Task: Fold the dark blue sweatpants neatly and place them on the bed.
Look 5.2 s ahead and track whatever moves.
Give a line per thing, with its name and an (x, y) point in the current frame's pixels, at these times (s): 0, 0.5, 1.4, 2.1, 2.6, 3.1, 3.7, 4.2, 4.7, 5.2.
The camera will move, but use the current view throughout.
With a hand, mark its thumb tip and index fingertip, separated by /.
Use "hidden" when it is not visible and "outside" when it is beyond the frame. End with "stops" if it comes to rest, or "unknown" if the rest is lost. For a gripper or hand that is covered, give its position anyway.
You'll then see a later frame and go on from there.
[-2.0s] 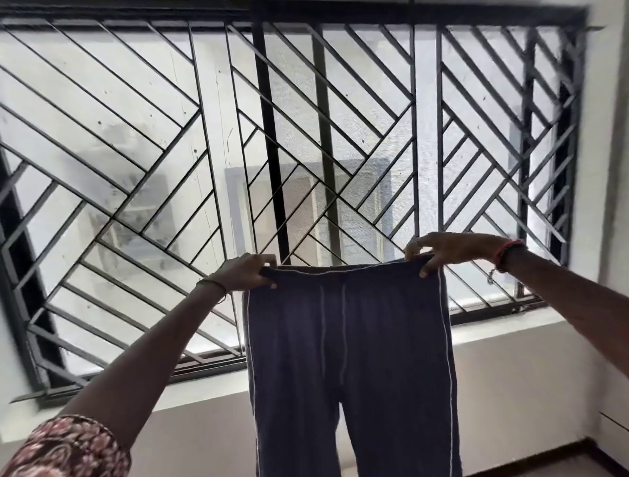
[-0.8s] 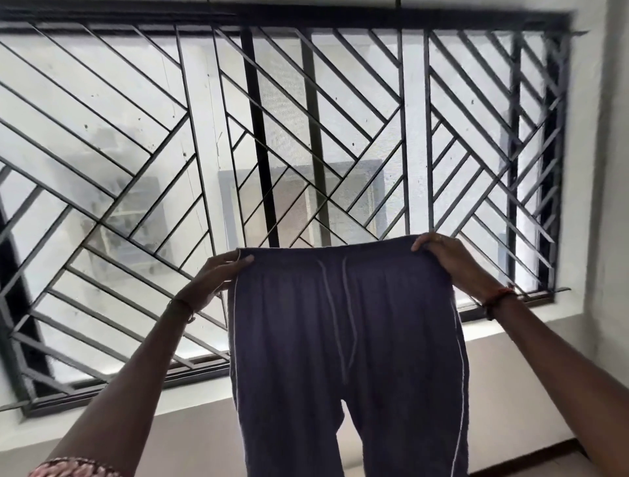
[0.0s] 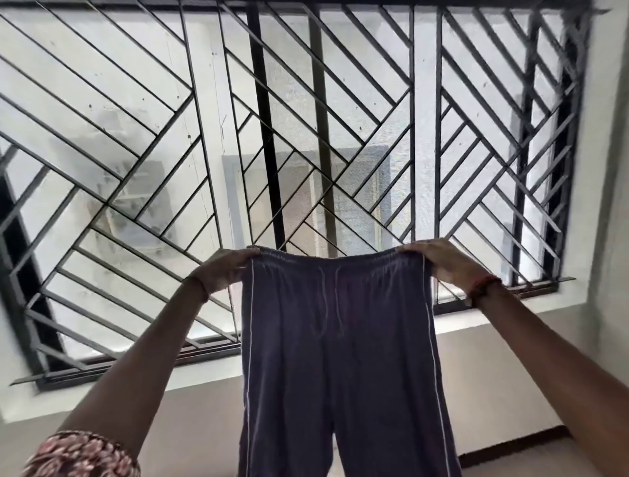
dark blue sweatpants: (339, 369) (336, 357) (350, 387) (372, 390) (362, 411) (360, 411) (354, 469) (341, 368) outside outside
left hand: (259, 254)/(264, 255) (316, 250)/(315, 244) (323, 261)/(328, 265) (330, 307)/(331, 292) (330, 282)/(336, 278) (316, 309)/(323, 309) (316, 351)/(323, 349) (311, 336)/(316, 320) outside outside
right hand: (403, 252)/(400, 254) (356, 252)/(354, 221) (338, 273)/(339, 270) (385, 267)/(375, 253) (386, 299)/(378, 270) (380, 319)/(381, 310) (372, 364)/(373, 358) (364, 336)/(361, 326) outside outside

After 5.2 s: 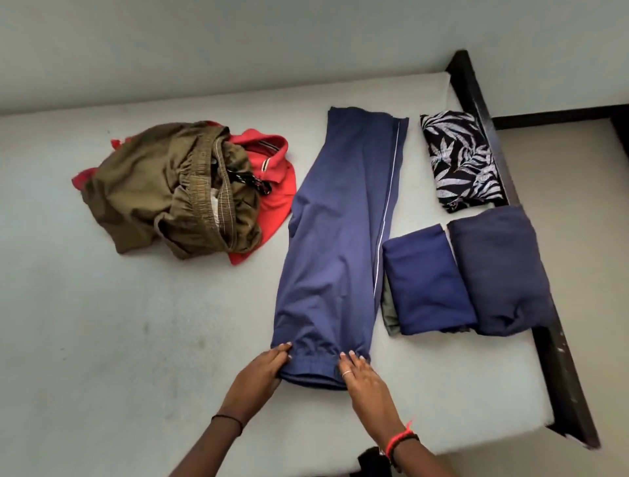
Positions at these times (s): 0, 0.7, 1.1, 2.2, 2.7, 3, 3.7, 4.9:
dark blue sweatpants: (337, 251) (330, 271) (334, 258) (329, 267) (320, 293) (324, 283) (330, 273) (321, 300)
left hand: (276, 399)/(292, 357) (268, 382)/(270, 361) (286, 280)/(282, 270) (265, 348)/(287, 313) (265, 332)/(273, 325) (280, 269)/(275, 270) (272, 314)/(296, 286) (278, 265)/(277, 254)
right hand: (359, 388)/(342, 361) (353, 402)/(348, 375) (357, 296)/(361, 283) (353, 371)/(337, 337) (349, 364)/(335, 334) (359, 289)/(356, 277) (360, 333)/(348, 299) (370, 278)/(365, 273)

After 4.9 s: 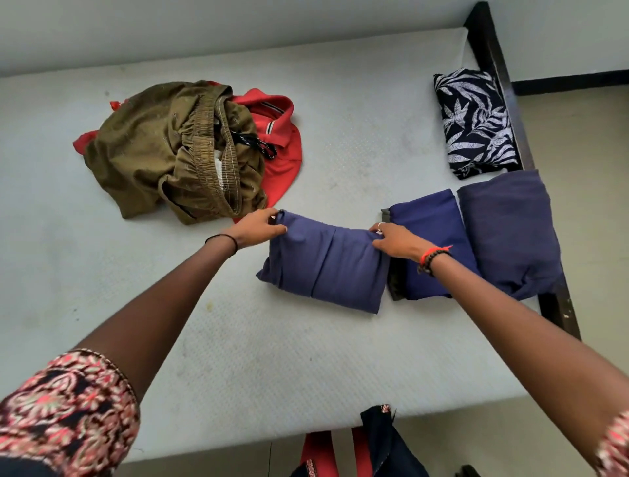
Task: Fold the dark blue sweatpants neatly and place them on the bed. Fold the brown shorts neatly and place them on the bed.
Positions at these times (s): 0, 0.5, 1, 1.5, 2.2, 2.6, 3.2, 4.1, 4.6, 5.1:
dark blue sweatpants: (326, 262) (324, 260) (325, 253) (361, 221) (422, 130) (421, 132) (425, 120) stops
brown shorts: (177, 152) (177, 152) (177, 152) (177, 152) (177, 152) (177, 152) (177, 152) (180, 154) (174, 158) (146, 152)
left hand: (283, 228)/(282, 218) (280, 292)/(292, 310) (312, 243)/(316, 243) (332, 211)/(346, 208) (405, 159)/(388, 156) (399, 170)/(383, 167) (347, 223)/(356, 216) (210, 196)/(194, 188) (194, 199)/(179, 199) (112, 75)/(115, 94)
right hand: (376, 242)/(371, 238) (324, 230)/(340, 211) (321, 233)/(339, 230) (388, 217)/(365, 233) (431, 153)/(434, 146) (437, 153)/(454, 149) (408, 216)/(403, 215) (219, 183)/(228, 182) (201, 202)/(222, 196) (156, 98)/(153, 105)

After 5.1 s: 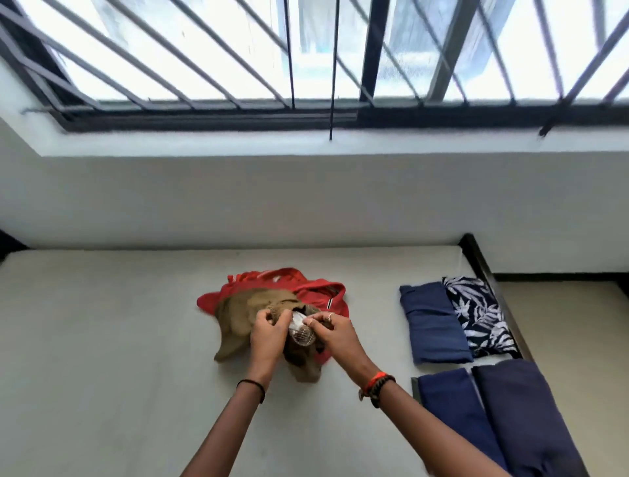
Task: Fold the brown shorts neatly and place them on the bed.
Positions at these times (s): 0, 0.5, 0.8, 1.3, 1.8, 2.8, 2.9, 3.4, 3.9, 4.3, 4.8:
brown shorts: (267, 328) (360, 312) (424, 269) (512, 264) (603, 273) (549, 149) (542, 153) (539, 155) (573, 145) (564, 138) (588, 175)
left hand: (290, 311)/(284, 314) (385, 159)/(377, 169) outside unknown
right hand: (307, 322)/(303, 323) (426, 241)/(440, 252) outside/(615, 106) unknown

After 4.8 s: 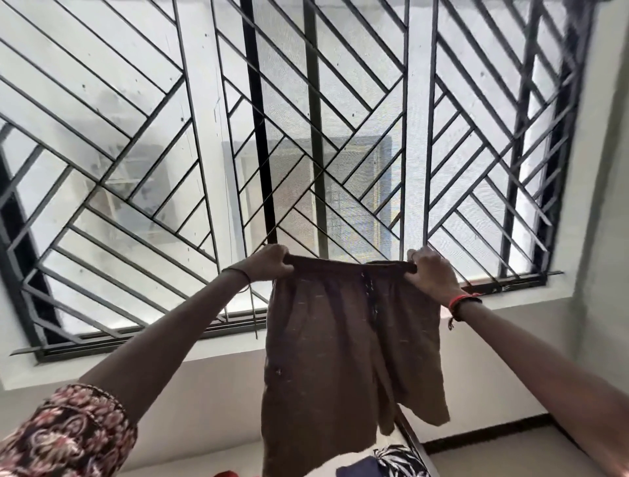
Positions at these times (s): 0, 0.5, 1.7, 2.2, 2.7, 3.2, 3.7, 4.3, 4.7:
brown shorts: (349, 354) (357, 344) (345, 337) (340, 371) (347, 356) (349, 371) (355, 374) (311, 379) (322, 395)
left hand: (295, 270)/(285, 269) (294, 275)/(282, 265) (268, 252)/(278, 249) (293, 274)/(295, 273) (340, 279)/(338, 271) (342, 286)/(333, 262) (334, 320)/(337, 268) (323, 309)/(322, 303) (302, 336)/(303, 330)
right hand: (406, 276)/(411, 264) (406, 263)/(408, 242) (413, 251)/(401, 251) (373, 277)/(381, 282) (342, 254)/(343, 271) (333, 270)/(344, 270) (342, 272)/(339, 276) (342, 316)/(340, 293) (339, 339)/(343, 321)

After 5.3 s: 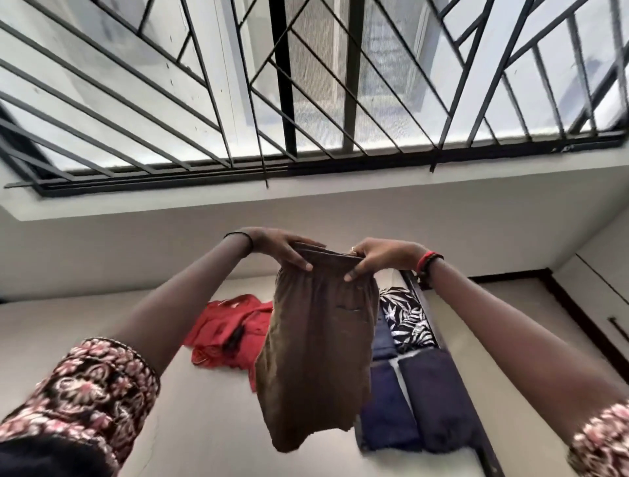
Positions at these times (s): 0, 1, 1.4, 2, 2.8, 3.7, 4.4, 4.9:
brown shorts: (316, 346) (313, 398) (311, 428) (313, 402) (313, 399) (301, 445) (301, 444) (299, 439)
left hand: (309, 269)/(321, 257) outside/(291, 468) outside (290, 412)/(285, 410) (278, 437)/(295, 421) (261, 430)/(273, 425) (269, 462)/(274, 472) (296, 434)/(294, 429)
right hand: (348, 281)/(350, 276) outside outside (330, 422)/(338, 415) (338, 448)/(331, 426) (335, 448)/(333, 438) (302, 432)/(314, 414) (305, 427)/(315, 418)

